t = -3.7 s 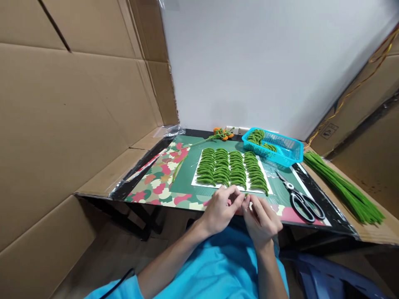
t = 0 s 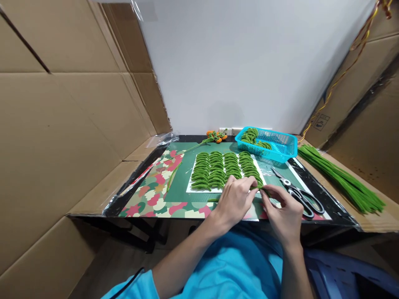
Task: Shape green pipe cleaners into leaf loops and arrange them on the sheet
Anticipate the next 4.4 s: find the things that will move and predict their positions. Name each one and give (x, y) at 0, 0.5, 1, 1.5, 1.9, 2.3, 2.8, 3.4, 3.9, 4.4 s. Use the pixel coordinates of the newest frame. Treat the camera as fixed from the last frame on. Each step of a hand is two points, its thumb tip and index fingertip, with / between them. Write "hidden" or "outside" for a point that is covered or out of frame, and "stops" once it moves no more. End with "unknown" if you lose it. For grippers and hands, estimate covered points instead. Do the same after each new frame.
green pipe cleaner leaf: (213, 200) (213, 200) (213, 200) (213, 200) (213, 200) (217, 205) (219, 204) (220, 198) (220, 199) (220, 193)
left hand: (257, 189)/(258, 190) (254, 186)/(254, 189) (255, 184)/(254, 185) (233, 181)/(230, 187) (223, 201)/(224, 196) (224, 202)/(224, 204) (224, 202)/(224, 205) (222, 199)/(227, 192) (221, 195)/(226, 193) (219, 191)/(226, 191)
right hand: (262, 192)/(262, 188) (262, 186)/(260, 186) (264, 186)/(261, 186) (263, 186)/(261, 186) (261, 188)/(261, 187) (259, 191)/(261, 189) (258, 191)/(258, 189) (258, 189)/(257, 188) (223, 207)/(217, 203) (227, 202)/(219, 193)

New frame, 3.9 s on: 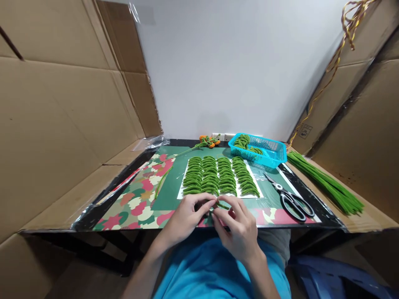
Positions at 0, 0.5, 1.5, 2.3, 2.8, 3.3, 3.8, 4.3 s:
green pipe cleaner leaf: (218, 203) (218, 197) (210, 194) (208, 196) (206, 200) (205, 201) (207, 224) (207, 220)
left hand: (216, 201)/(221, 199) (214, 196)/(221, 197) (210, 195)/(216, 186) (212, 199)/(219, 197) (211, 200)/(218, 204) (209, 197)/(212, 207) (216, 205)/(205, 225) (216, 205)/(210, 219)
right hand: (218, 214)/(213, 210) (222, 209)/(214, 199) (213, 213)/(210, 192) (216, 214)/(213, 193) (217, 215)/(214, 196) (222, 215)/(212, 200) (221, 220)/(210, 217) (218, 225)/(213, 231)

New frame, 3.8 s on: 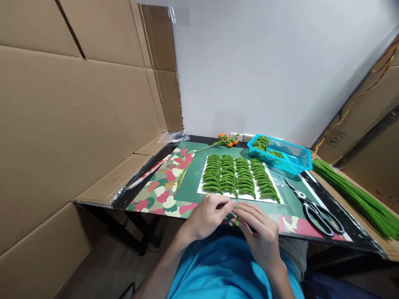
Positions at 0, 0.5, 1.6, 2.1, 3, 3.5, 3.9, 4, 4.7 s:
green pipe cleaner leaf: (234, 216) (235, 213) (242, 203) (242, 205) (238, 207) (235, 211) stops
left hand: (236, 201)/(225, 218) (237, 201)/(230, 213) (238, 204)/(233, 213) (238, 204)/(235, 211) (238, 199)/(236, 207) (237, 200)/(234, 208) stops
right hand: (241, 216)/(231, 211) (238, 220)/(234, 225) (244, 214)/(240, 212) (243, 215)/(239, 216) stops

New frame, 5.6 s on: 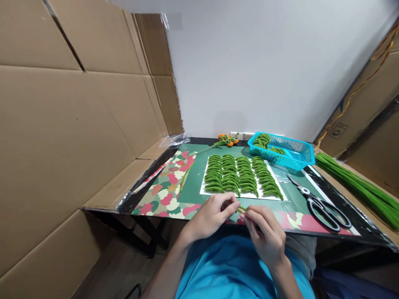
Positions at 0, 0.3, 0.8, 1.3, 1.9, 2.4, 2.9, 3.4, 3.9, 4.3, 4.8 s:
green pipe cleaner leaf: (241, 210) (242, 211) (240, 208) (239, 209) (238, 210) (239, 211) (239, 210) (239, 208) (240, 209) (237, 205) (234, 200)
left hand: (241, 202)/(235, 213) (242, 203)/(237, 213) (240, 201)/(233, 210) (239, 202)/(234, 212) (240, 203)/(233, 213) (240, 201)/(231, 215) (239, 201)/(234, 213) (240, 201)/(234, 212) (242, 204)/(237, 208) (242, 204)/(237, 205) (240, 201)/(238, 202)
right hand: (245, 215)/(242, 217) (247, 216)/(242, 218) (245, 212)/(245, 210) (241, 212)/(240, 213) (240, 212)/(239, 213) (241, 214)/(239, 216) (241, 213)/(241, 220) (241, 212)/(242, 219) (239, 213)/(240, 217) (240, 213)/(239, 217) (246, 212)/(242, 207)

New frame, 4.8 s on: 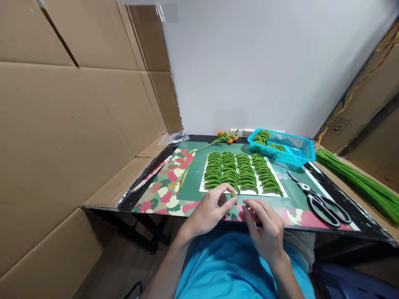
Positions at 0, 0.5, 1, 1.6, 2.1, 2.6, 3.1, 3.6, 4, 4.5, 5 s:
green pipe cleaner leaf: (234, 197) (242, 203) (242, 203) (241, 204) (239, 206) (242, 208) (241, 204) (238, 205) (235, 213) (243, 205) (241, 209)
left hand: (239, 199)/(238, 199) (242, 204)/(241, 205) (241, 200)/(240, 206) (240, 199)/(238, 208) (240, 201)/(237, 211) (241, 205)/(241, 209) (241, 204)/(239, 207) (240, 205)/(237, 208) (236, 212)/(234, 214) (238, 207)/(242, 212) (243, 209)/(241, 213)
right hand: (246, 209)/(242, 204) (249, 208)/(245, 204) (248, 208)/(244, 207) (249, 209)/(244, 205) (247, 212)/(241, 209) (247, 211)/(244, 211) (245, 210)/(243, 211) (245, 211)/(241, 211) (250, 218)/(238, 214) (246, 205)/(247, 212) (250, 216)/(239, 215)

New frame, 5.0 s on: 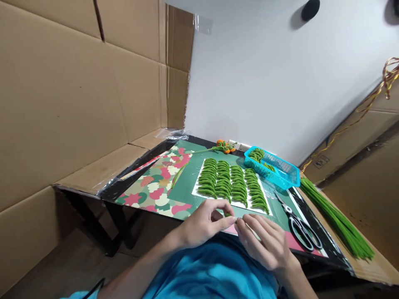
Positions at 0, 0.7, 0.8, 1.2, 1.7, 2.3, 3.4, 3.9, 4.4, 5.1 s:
green pipe cleaner leaf: (235, 219) (240, 222) (239, 221) (232, 222) (239, 220) (233, 212) (235, 203) (236, 205) stops
left hand: (238, 219)/(233, 223) (233, 231)/(240, 236) (231, 225)/(238, 231) (242, 225)/(237, 229) (233, 224)/(242, 227) (235, 211)/(234, 216) (237, 206)/(230, 211) (235, 207)/(228, 216) stops
right hand: (242, 227)/(233, 225) (243, 219)/(241, 239) (242, 218)/(240, 236) (242, 230)/(237, 233) (241, 217)/(244, 239) (236, 212)/(233, 219) (241, 204)/(236, 208) (239, 207)/(235, 218) (241, 209)/(236, 218) (240, 211)/(236, 221)

